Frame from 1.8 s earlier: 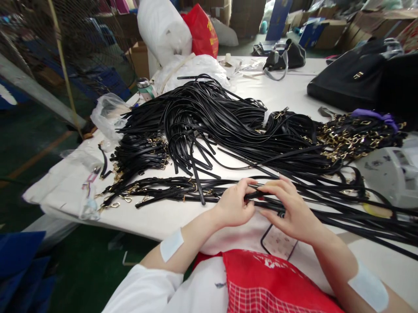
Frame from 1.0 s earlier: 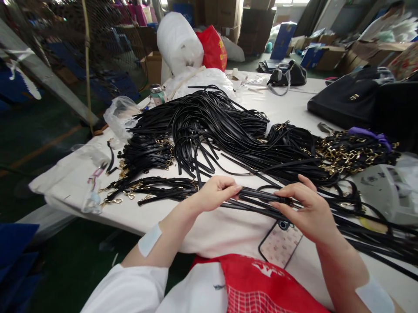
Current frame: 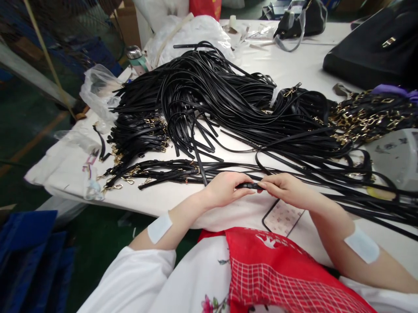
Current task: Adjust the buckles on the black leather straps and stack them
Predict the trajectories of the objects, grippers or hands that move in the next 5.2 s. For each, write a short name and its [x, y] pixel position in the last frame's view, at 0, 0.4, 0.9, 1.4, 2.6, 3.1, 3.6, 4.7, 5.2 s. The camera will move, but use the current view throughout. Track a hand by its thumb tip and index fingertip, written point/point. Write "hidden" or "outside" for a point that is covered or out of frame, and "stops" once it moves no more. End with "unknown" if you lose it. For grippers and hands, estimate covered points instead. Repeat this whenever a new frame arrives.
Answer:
black leather strap with gold buckle: [251, 186] [257, 185] [254, 188] [251, 181] [251, 181] [213, 157] [236, 164] [263, 179] [270, 180]
right hand: [259, 184]/[262, 195] [277, 166]/[261, 188] [258, 188]/[260, 200] [250, 182]/[251, 192] [252, 185]/[259, 193] [281, 168]/[278, 168] [284, 177]/[283, 174] [325, 193]/[329, 198] outside

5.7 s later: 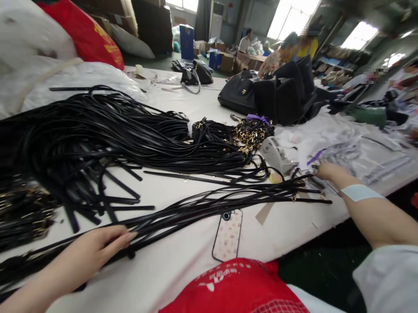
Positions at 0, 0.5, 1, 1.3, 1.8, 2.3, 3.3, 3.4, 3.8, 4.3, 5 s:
long black leather strap: hidden [222, 187] [182, 226] [175, 245] [172, 239] [187, 208] [178, 209] [177, 211] [192, 215] [208, 205] [209, 204]
short black strap with gold buckle: hidden hidden hidden hidden [13, 211] [117, 215] [146, 213] [149, 213] [183, 219] [191, 214] [188, 209]

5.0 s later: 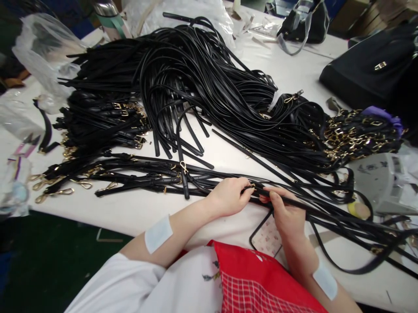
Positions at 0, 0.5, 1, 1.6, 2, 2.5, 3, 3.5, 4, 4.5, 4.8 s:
long black leather strap: [278, 197] [276, 207] [281, 190] [272, 195] [265, 198] [263, 199] [263, 198] [262, 197] [262, 198] [248, 204] [255, 203]
short black strap with gold buckle: [250, 187] [249, 188] [251, 192] [251, 191] [252, 197] [252, 198] [250, 198] [250, 193] [247, 189] [217, 199] [235, 200]
left hand: [252, 190]/[249, 194] [250, 191]/[247, 196] [259, 199]/[257, 190] [261, 199]/[262, 189] [265, 204]/[265, 195] [265, 204]/[267, 194] [267, 205]/[266, 194] [257, 189]/[258, 198] [262, 201]/[257, 200] [225, 216]/[223, 204] [245, 213]/[244, 205]

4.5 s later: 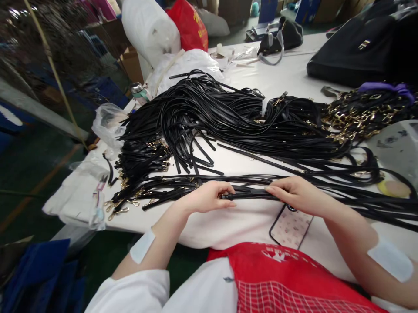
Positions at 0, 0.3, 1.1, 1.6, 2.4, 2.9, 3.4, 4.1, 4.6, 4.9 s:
long black leather strap: [253, 195] [259, 193] [265, 187] [259, 194] [239, 180] [242, 178] [254, 184] hidden hidden hidden
short black strap with gold buckle: [227, 196] [242, 193] [247, 194] [250, 195] [162, 180] [168, 175] hidden hidden hidden hidden
long black leather strap: [268, 162] [268, 162] [268, 162] [268, 162] [268, 162] [268, 162] [268, 162] [268, 162] [268, 180] [282, 162]
left hand: [236, 207]/[234, 199] [251, 202]/[252, 197] unknown
right hand: [264, 190]/[273, 202] [264, 195]/[272, 204] [262, 195]/[261, 196] [260, 196]/[265, 204] unknown

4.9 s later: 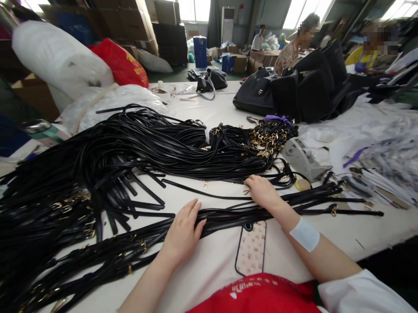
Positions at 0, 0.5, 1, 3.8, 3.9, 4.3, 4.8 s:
long black leather strap: [219, 197] [219, 197] [236, 203] hidden [198, 235] [200, 216] [199, 214]
short black strap with gold buckle: hidden hidden hidden [67, 207] [68, 206] [156, 227] [167, 218]
left hand: [202, 219]/[202, 204] [205, 219]/[206, 208] [226, 229]/[223, 201] [76, 213]/[76, 209] [71, 213]/[74, 205] [157, 227]/[164, 231] [165, 217]/[171, 224]
right hand: [250, 189]/[245, 188] [261, 183]/[259, 181] [258, 204]/[246, 206] unknown

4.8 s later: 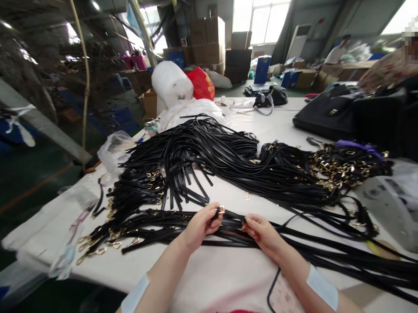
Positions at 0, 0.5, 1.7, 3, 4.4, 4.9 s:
long black leather strap: [240, 221] [243, 227] [281, 228] [299, 226] [275, 234] [268, 232]
short black strap with gold buckle: [219, 211] [238, 224] [258, 225] [266, 225] [256, 234] [252, 223]
left hand: [220, 210]/[221, 218] [242, 218]/[240, 229] [264, 230]/[263, 234] [273, 237]/[269, 225] unknown
right hand: [246, 219]/[245, 226] [245, 221]/[244, 227] [301, 222]/[282, 223] [308, 227]/[302, 215] [266, 231]/[273, 237] [258, 235]/[260, 223]

